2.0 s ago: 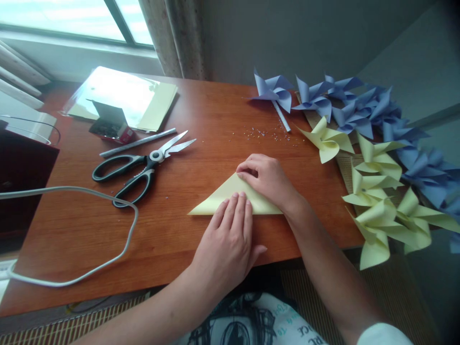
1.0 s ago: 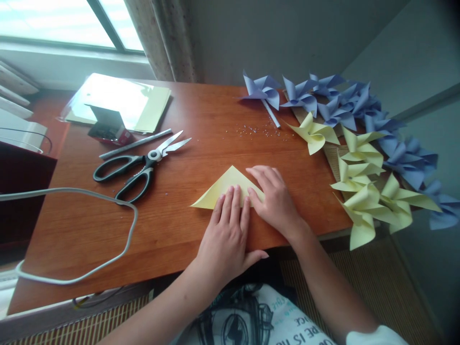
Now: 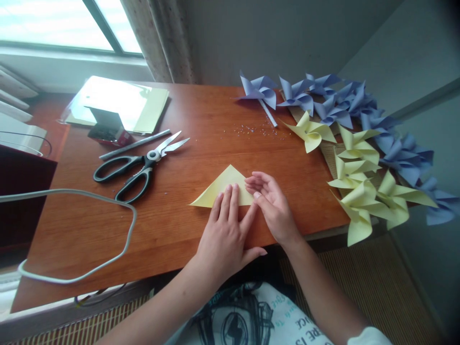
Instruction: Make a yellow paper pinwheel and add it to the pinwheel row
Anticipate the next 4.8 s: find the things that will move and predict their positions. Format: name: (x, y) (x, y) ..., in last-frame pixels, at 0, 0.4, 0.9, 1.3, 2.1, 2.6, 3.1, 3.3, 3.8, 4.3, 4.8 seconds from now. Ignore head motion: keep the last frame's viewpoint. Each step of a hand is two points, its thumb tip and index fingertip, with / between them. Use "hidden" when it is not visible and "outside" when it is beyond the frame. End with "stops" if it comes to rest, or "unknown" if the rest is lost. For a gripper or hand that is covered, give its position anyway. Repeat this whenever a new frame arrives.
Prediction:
yellow paper sheet: (230, 184) (229, 187) (229, 190) (229, 190) (228, 189) (229, 191) (234, 184) (240, 174) (234, 191) (218, 209) (225, 203)
left hand: (268, 252)/(257, 198) (247, 256)/(236, 204) (209, 260)/(192, 209) (215, 253)/(192, 206) (239, 252)/(221, 207) (238, 254)/(222, 207) (226, 231)/(223, 199) (232, 212)/(231, 183) (228, 208)/(227, 200) (202, 203)/(200, 200) (200, 205)/(198, 194)
right hand: (254, 191)/(252, 176) (249, 194)/(250, 174) (249, 194)/(250, 174) (251, 193)/(251, 173) (252, 190)/(253, 172) (234, 169)/(228, 160) (243, 176)/(246, 184) (252, 184)/(247, 186) (233, 216)/(226, 200) (237, 210)/(226, 191) (244, 209)/(233, 193)

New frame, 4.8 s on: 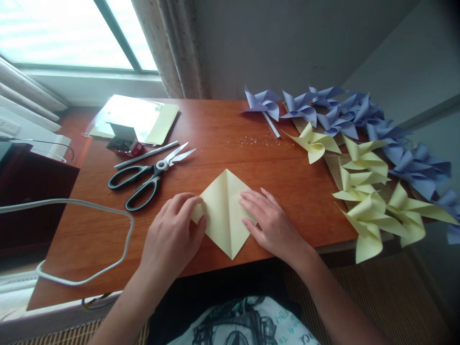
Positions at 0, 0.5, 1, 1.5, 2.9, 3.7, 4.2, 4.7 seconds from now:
yellow paper sheet: (227, 213) (235, 211) (234, 210) (234, 205) (225, 190) (235, 202) (229, 206) (229, 206)
left hand: (203, 213)/(202, 203) (223, 227)/(236, 212) (231, 252)/(234, 214) (225, 232)/(232, 215) (249, 238)/(247, 206) (224, 186)/(224, 176) (227, 188)/(225, 190) (228, 187)/(225, 191)
right hand: (246, 219)/(236, 203) (254, 218)/(236, 207) (256, 245)/(236, 220) (257, 221)/(241, 208) (237, 179)/(237, 172) (230, 182)/(231, 185) stops

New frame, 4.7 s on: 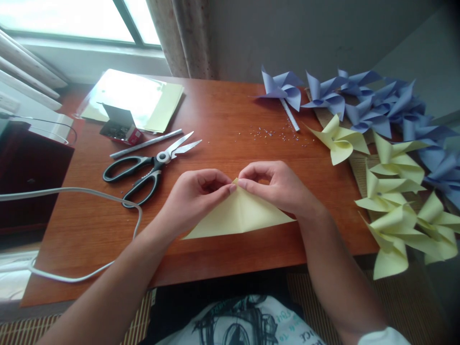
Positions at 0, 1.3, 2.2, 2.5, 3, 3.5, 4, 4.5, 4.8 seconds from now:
yellow paper sheet: (239, 213) (238, 216) (239, 211) (255, 199) (240, 183) (240, 181) stops
left hand: (239, 190)/(235, 193) (238, 194)/(236, 197) (236, 188)/(233, 192) (245, 204)/(246, 183) (261, 225)/(255, 192) (264, 225)/(255, 191) unknown
right hand: (238, 183)/(238, 187) (239, 186)/(238, 188) (241, 182)/(238, 187) (244, 170)/(242, 175) (246, 163)/(244, 168) (246, 161)/(244, 166) (245, 160)/(244, 166) (251, 161)/(248, 163) (247, 163)/(243, 168)

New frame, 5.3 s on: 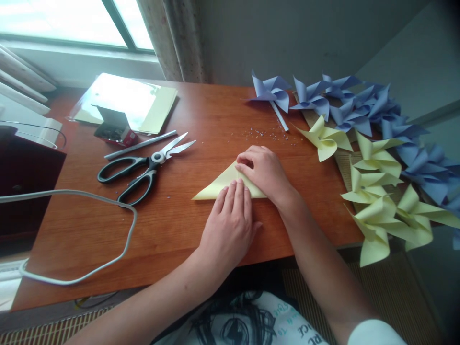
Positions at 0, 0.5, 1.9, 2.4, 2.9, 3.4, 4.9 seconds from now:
yellow paper sheet: (230, 179) (230, 181) (237, 180) (231, 180) (231, 185) (233, 186) (244, 187)
left hand: (258, 220)/(247, 188) (267, 235)/(247, 193) (273, 250)/(253, 197) (270, 248)/(251, 197) (219, 244)/(205, 201) (212, 239)/(192, 198) (246, 226)/(246, 196)
right hand: (237, 165)/(237, 166) (238, 164)/(237, 166) (293, 195)/(285, 174) (249, 192)/(243, 176) (250, 191)/(245, 175) (254, 187)/(249, 173) (247, 172)/(244, 168)

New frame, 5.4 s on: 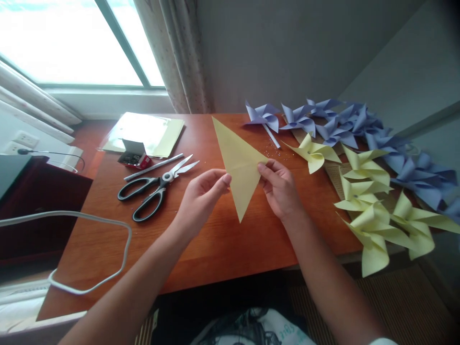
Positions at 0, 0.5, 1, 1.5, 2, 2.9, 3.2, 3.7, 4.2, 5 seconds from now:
yellow paper sheet: (241, 168) (229, 161) (227, 182) (226, 192) (231, 186) (245, 179) (245, 178) (245, 180) (242, 192) (237, 198)
left hand: (234, 178)/(236, 176) (234, 176)/(234, 175) (234, 179)/(235, 177) (233, 179)/(227, 175) (229, 178)/(226, 176) (233, 182)/(230, 181) (229, 180)/(225, 178) (226, 178)/(225, 179) (231, 186)/(231, 190) (233, 188)/(232, 193)
right hand: (258, 165)/(259, 167) (235, 175)/(221, 166) (234, 180)/(222, 168) (234, 179)/(224, 171) (237, 175)/(230, 173) (249, 163)/(250, 165) (251, 162)/(252, 164) (251, 162)/(251, 165) (242, 174)/(244, 179) (236, 178)/(238, 183)

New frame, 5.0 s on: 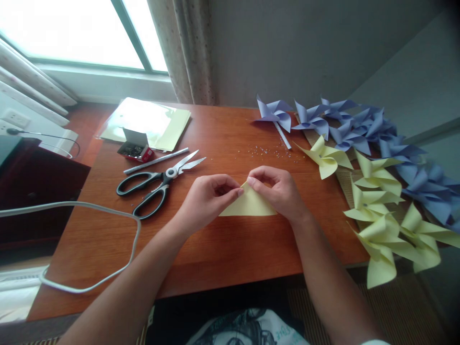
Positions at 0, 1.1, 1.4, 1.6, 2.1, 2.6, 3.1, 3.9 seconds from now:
yellow paper sheet: (248, 202) (234, 185) (232, 184) (228, 177) (244, 197) (256, 182) (258, 178) (252, 188)
left hand: (245, 191)/(242, 196) (227, 175)/(224, 179) (228, 173)/(223, 179) (223, 170)/(219, 175) (241, 191)/(235, 193) (235, 182)/(232, 189) (226, 172)/(222, 180) (241, 182)/(235, 181)
right hand: (248, 180)/(249, 185) (248, 183)/(251, 192) (251, 181)/(254, 191) (258, 173)/(260, 188) (246, 182)/(244, 187) (260, 169)/(259, 173) (266, 166)/(265, 169) (256, 171)/(256, 173)

